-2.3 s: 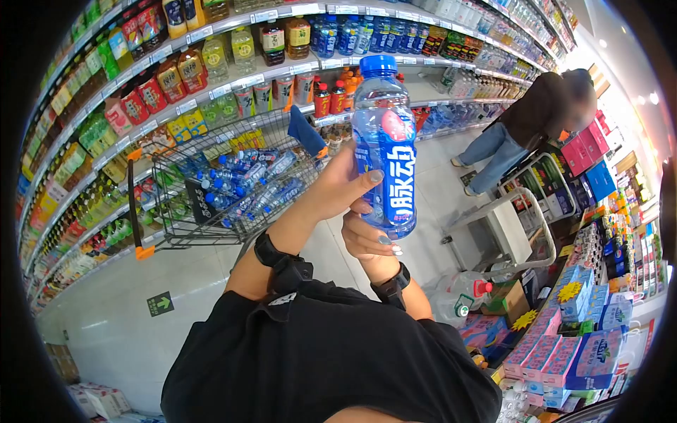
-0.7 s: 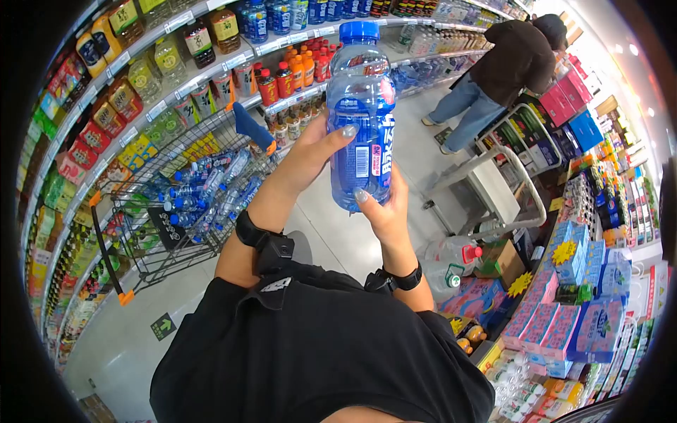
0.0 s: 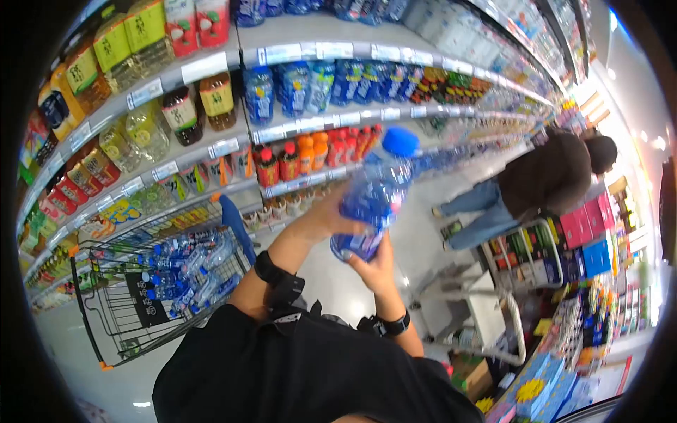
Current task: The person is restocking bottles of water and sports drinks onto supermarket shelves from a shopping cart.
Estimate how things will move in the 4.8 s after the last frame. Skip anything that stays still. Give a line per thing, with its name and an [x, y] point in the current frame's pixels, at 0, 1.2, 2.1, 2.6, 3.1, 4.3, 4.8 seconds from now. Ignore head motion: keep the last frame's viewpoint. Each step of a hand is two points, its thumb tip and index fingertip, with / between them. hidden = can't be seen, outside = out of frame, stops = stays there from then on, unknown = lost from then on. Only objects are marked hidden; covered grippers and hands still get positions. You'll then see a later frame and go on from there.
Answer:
blue sports drink bottle with pink peach label: [373, 198] [376, 51] outside outside outside stops
left hand: [367, 234]/[373, 183] [379, 58]/[378, 16] [291, 2]/outside [296, 8]/outside [296, 21]/[293, 8] [300, 313]/[302, 313] [280, 353]/[283, 353]
right hand: [347, 250]/[365, 218] [351, 40]/[358, 23] [284, 13]/[292, 14] [283, 8]/[286, 11] [312, 3]/outside [308, 275]/[307, 273] outside

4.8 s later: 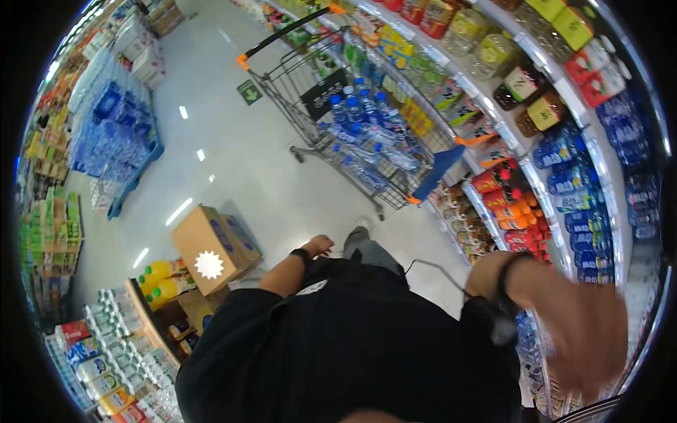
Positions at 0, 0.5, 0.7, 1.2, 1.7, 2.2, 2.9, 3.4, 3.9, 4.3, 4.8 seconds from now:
blue sports drink bottle with green lime label: hidden [356, 111] [356, 111] [356, 111] [351, 109] [354, 122] [352, 60] [380, 114] [484, 222] [547, 266] [563, 277]
left hand: [333, 243]/[331, 246] [341, 189]/[338, 189] [356, 176]/[353, 181] [371, 129]/[371, 140] [338, 124]/[342, 124] [342, 108]/[344, 101] [344, 53]/[362, 35] [340, 128]/[403, 94] [476, 248]/[515, 235] [568, 275]/[576, 272] [587, 280]/[586, 286]

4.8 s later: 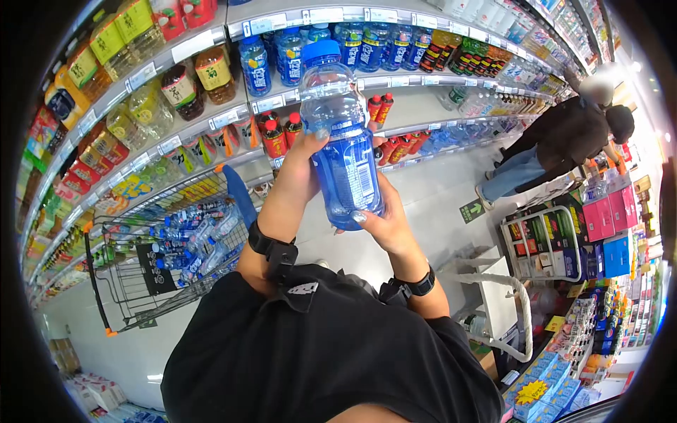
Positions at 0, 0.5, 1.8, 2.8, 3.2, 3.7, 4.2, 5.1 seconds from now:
blue sports drink bottle with green lime label: [341, 140] [376, 104] outside outside outside stops
left hand: [323, 130]/[360, 110] [393, 130]/[378, 84] outside outside [357, 63]/[361, 62] [329, 225]/[326, 225] [270, 330]/[271, 330] [192, 273]/[189, 264]
right hand: [353, 214]/[350, 171] [360, 151]/[386, 116] outside outside outside [472, 12]/[485, 14] outside [210, 247]/[221, 238]

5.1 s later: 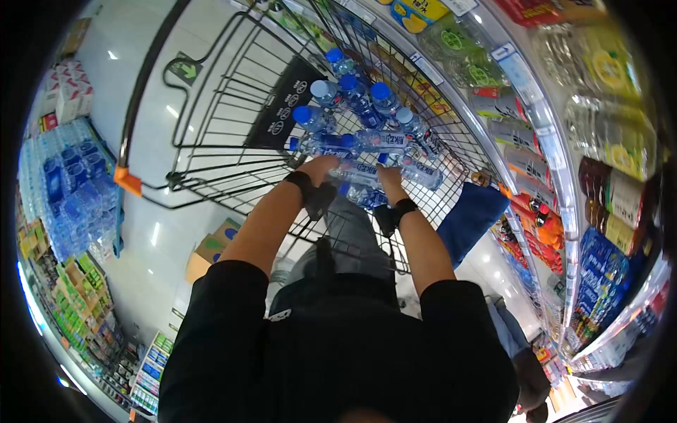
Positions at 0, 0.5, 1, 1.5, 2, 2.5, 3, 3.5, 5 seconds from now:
clear bottle with white label and blue cap: [354, 172] [354, 171] [334, 166] [335, 167] [394, 236] outside outside [526, 408] [618, 363]
left hand: [332, 182]/[339, 166] [335, 173]/[334, 167] [328, 171]/[319, 164] [309, 175]/[310, 168] [352, 200]/[360, 167] outside outside [509, 406]/[531, 392] [613, 358]/[626, 357]
right hand: [375, 168]/[391, 167] [382, 171]/[383, 179] [367, 185]/[366, 170] [350, 165]/[365, 160] [414, 252]/[430, 234] outside outside [500, 406]/[520, 393] [615, 348]/[623, 351]

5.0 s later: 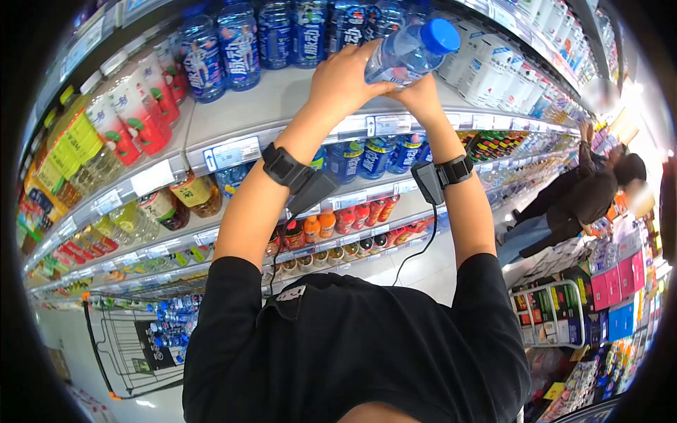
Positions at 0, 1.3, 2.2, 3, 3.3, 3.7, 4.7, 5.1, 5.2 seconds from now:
clear bottle with white label and blue cap: [407, 55] [437, 60] [430, 41] stops
wire shopping cart with orange corners: [143, 344] [143, 344] [143, 344] [143, 344] [143, 344] [143, 344] [169, 350] [162, 341] [163, 342]
left hand: [390, 87]/[379, 43] [422, 102]/[431, 62] [433, 78]/[412, 54] [453, 106]/[458, 86] [381, 274]/[376, 259] [347, 354]/[332, 347] [246, 392]/[244, 387] [215, 362]/[212, 357] [219, 358]/[217, 354]
right hand: [378, 91]/[390, 57] [431, 84]/[427, 65] [422, 69]/[428, 64] [492, 81]/[492, 67] [594, 276]/[600, 304] outside [243, 372]/[241, 367] [237, 367]/[245, 364] [237, 362]/[244, 360]

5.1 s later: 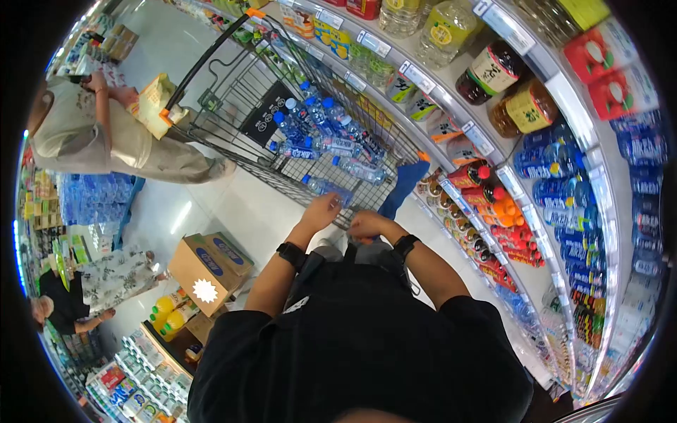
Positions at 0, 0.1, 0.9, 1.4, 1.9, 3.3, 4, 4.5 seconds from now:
clear bottle with white label and blue cap: [361, 169] [361, 169] [353, 167] [348, 169] [403, 279] [500, 388] [602, 307] [629, 328]
left hand: [339, 207]/[340, 199] [342, 205]/[342, 199] [348, 177]/[354, 181] [330, 150]/[345, 153] [394, 275]/[427, 235] [515, 407]/[540, 380] [585, 320]/[610, 296] [626, 322]/[642, 325]
right hand: [351, 232]/[360, 237] [353, 225]/[358, 230] [365, 176]/[369, 165] [349, 175]/[365, 176] [418, 302]/[383, 287] [506, 388]/[479, 400] [582, 321]/[605, 311] [629, 308]/[639, 319]

